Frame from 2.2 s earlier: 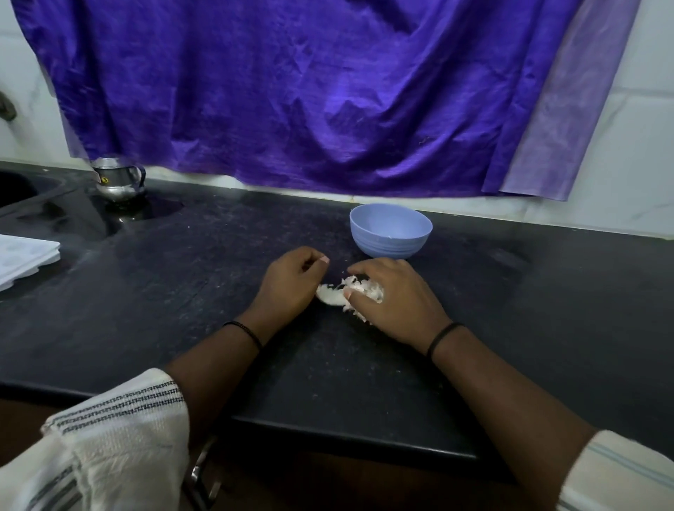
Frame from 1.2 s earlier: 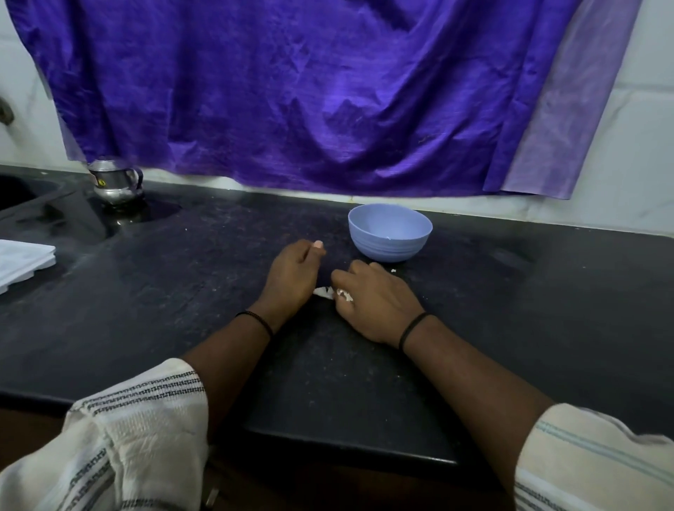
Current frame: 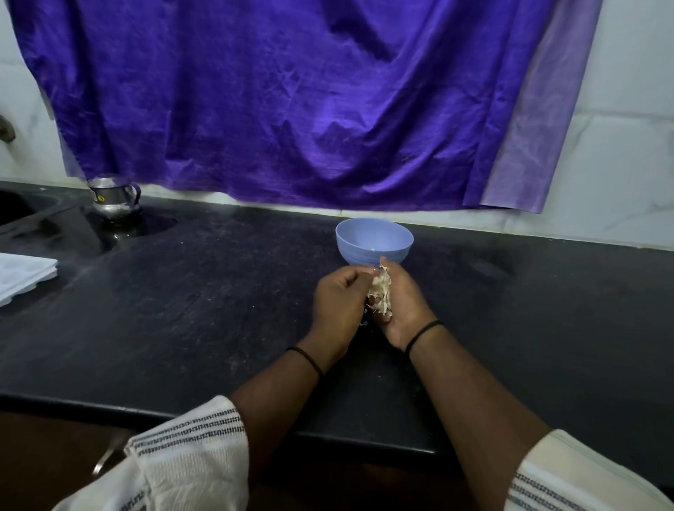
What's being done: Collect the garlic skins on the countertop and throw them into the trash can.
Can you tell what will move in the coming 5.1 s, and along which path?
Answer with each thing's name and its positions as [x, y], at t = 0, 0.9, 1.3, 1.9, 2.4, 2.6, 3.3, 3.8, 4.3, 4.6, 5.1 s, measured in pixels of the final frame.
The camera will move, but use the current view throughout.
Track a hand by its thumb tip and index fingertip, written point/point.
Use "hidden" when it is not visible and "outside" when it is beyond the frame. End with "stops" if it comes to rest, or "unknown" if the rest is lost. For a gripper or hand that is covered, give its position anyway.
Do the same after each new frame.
bunch of white garlic skins: [380, 292] [373, 283] [357, 283] [196, 362] outside outside outside outside stops
left hand: [370, 277]/[381, 273] [351, 257]/[375, 258] [302, 260]/[342, 263] outside outside outside outside outside outside outside outside
right hand: [376, 260]/[355, 269] [364, 257]/[347, 257] [344, 262]/[324, 259] [2, 412]/outside outside outside outside outside outside outside outside

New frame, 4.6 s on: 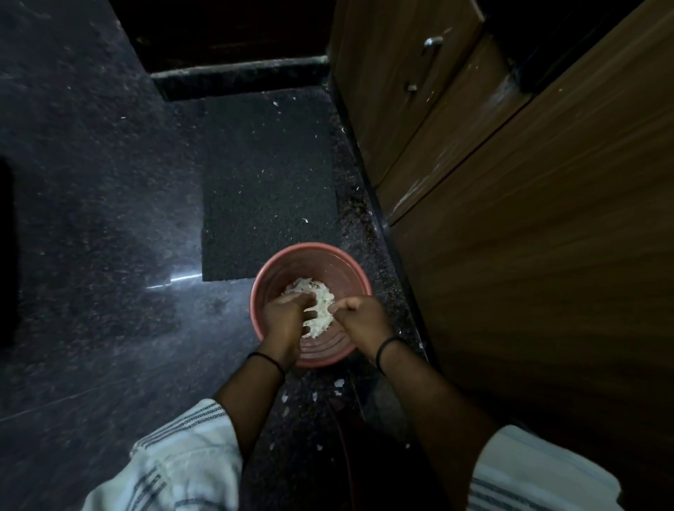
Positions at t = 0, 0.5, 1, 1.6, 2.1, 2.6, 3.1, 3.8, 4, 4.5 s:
left hand: [310, 298]/[316, 298] [328, 302]/[331, 306] outside unknown
right hand: [333, 310]/[329, 311] [364, 314]/[355, 314] outside unknown

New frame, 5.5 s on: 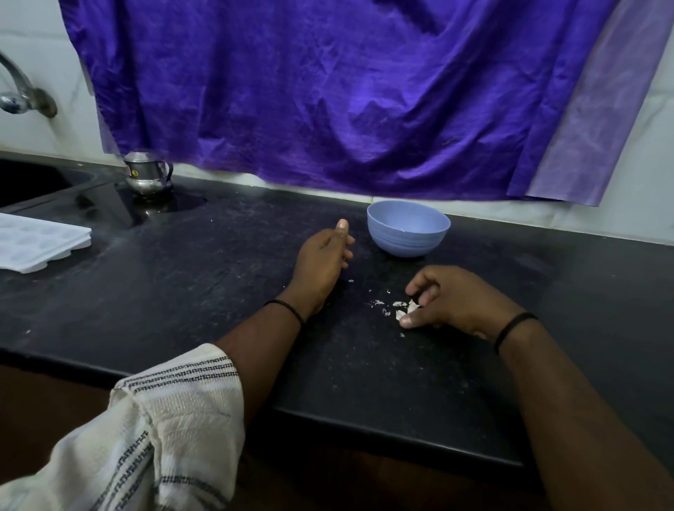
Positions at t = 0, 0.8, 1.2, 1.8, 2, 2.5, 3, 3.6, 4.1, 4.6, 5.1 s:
small clump of garlic skin scraps: [405, 310] [378, 300] [378, 300] [378, 300] [378, 300] [378, 300] [378, 300] [378, 300] [378, 300] [375, 298] [371, 297]
left hand: [340, 220]/[353, 242] [338, 219]/[351, 242] [337, 218]/[351, 242] [327, 244]/[341, 252] [334, 231]/[341, 252] [345, 232]/[340, 253] stops
right hand: [398, 326]/[408, 301] [423, 270]/[402, 270] [407, 274]/[384, 273] [383, 273]/[368, 278] [390, 281]/[379, 277] [392, 291]/[386, 283] [387, 296]/[383, 287] [399, 280]/[385, 276] [390, 282]/[367, 276] [372, 293]/[367, 298] [373, 302]/[367, 284]

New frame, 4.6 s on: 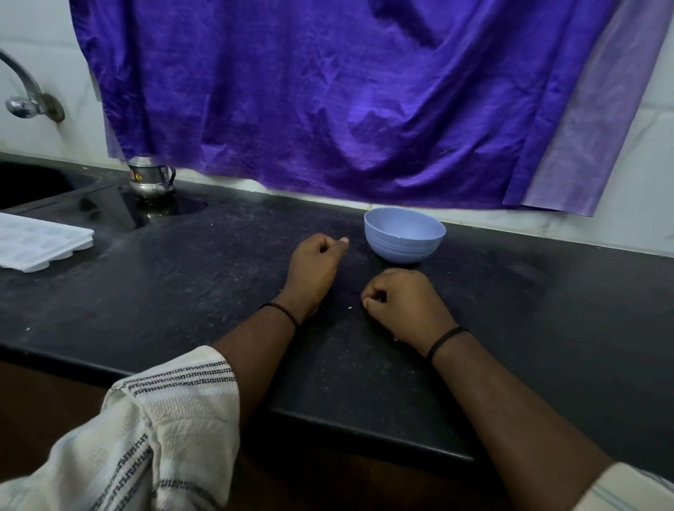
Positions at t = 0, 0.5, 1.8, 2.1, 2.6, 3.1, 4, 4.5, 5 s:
small clump of garlic skin scraps: [370, 303] [366, 301] hidden [358, 311] [361, 317] hidden hidden hidden hidden
right hand: [367, 297]/[362, 303] [368, 307]/[362, 289] [358, 307]/[341, 308] [372, 315]/[350, 306] [366, 313]/[347, 313] [383, 305]/[368, 301] [361, 307]/[351, 308] [376, 299]/[360, 302] [373, 328]/[362, 329]

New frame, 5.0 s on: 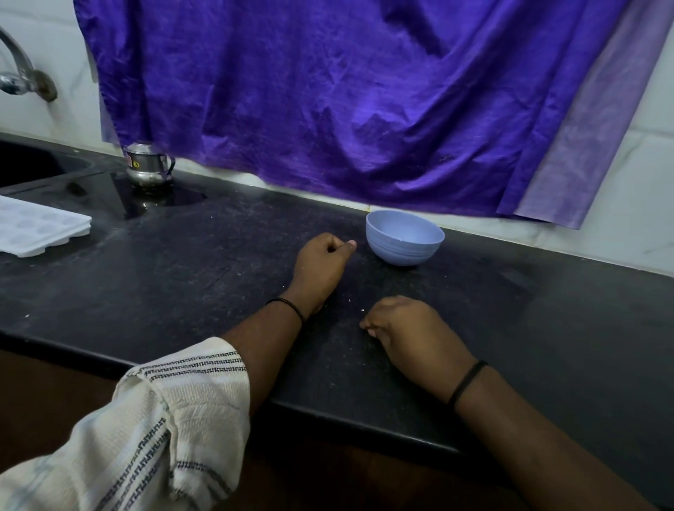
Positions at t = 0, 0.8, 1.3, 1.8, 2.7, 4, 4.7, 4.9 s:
small clump of garlic skin scraps: hidden hidden [388, 284] [1, 393] outside hidden hidden hidden
left hand: [350, 240]/[344, 255] [351, 240]/[344, 257] [336, 259]/[343, 266] [2, 362]/[28, 375] outside outside outside outside
right hand: [375, 328]/[364, 328] [374, 305]/[360, 304] [388, 284]/[389, 274] [13, 390]/[3, 365] outside outside outside outside

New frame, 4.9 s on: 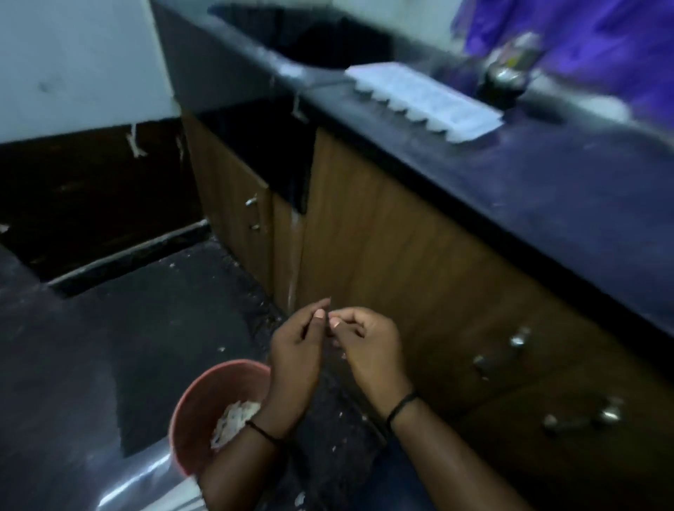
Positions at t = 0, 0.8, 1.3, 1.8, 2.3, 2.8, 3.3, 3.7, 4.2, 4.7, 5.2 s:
left hand: [320, 315]/[330, 302] outside outside outside outside outside [653, 398]/[621, 351] [160, 434]/[161, 434] [204, 395]/[226, 389] [215, 370]/[233, 364] [247, 327]/[264, 315]
right hand: [331, 318]/[323, 318] outside outside outside outside outside outside [193, 444]/[197, 444] [202, 408]/[210, 399] [223, 385]/[234, 378] [260, 334]/[247, 328]

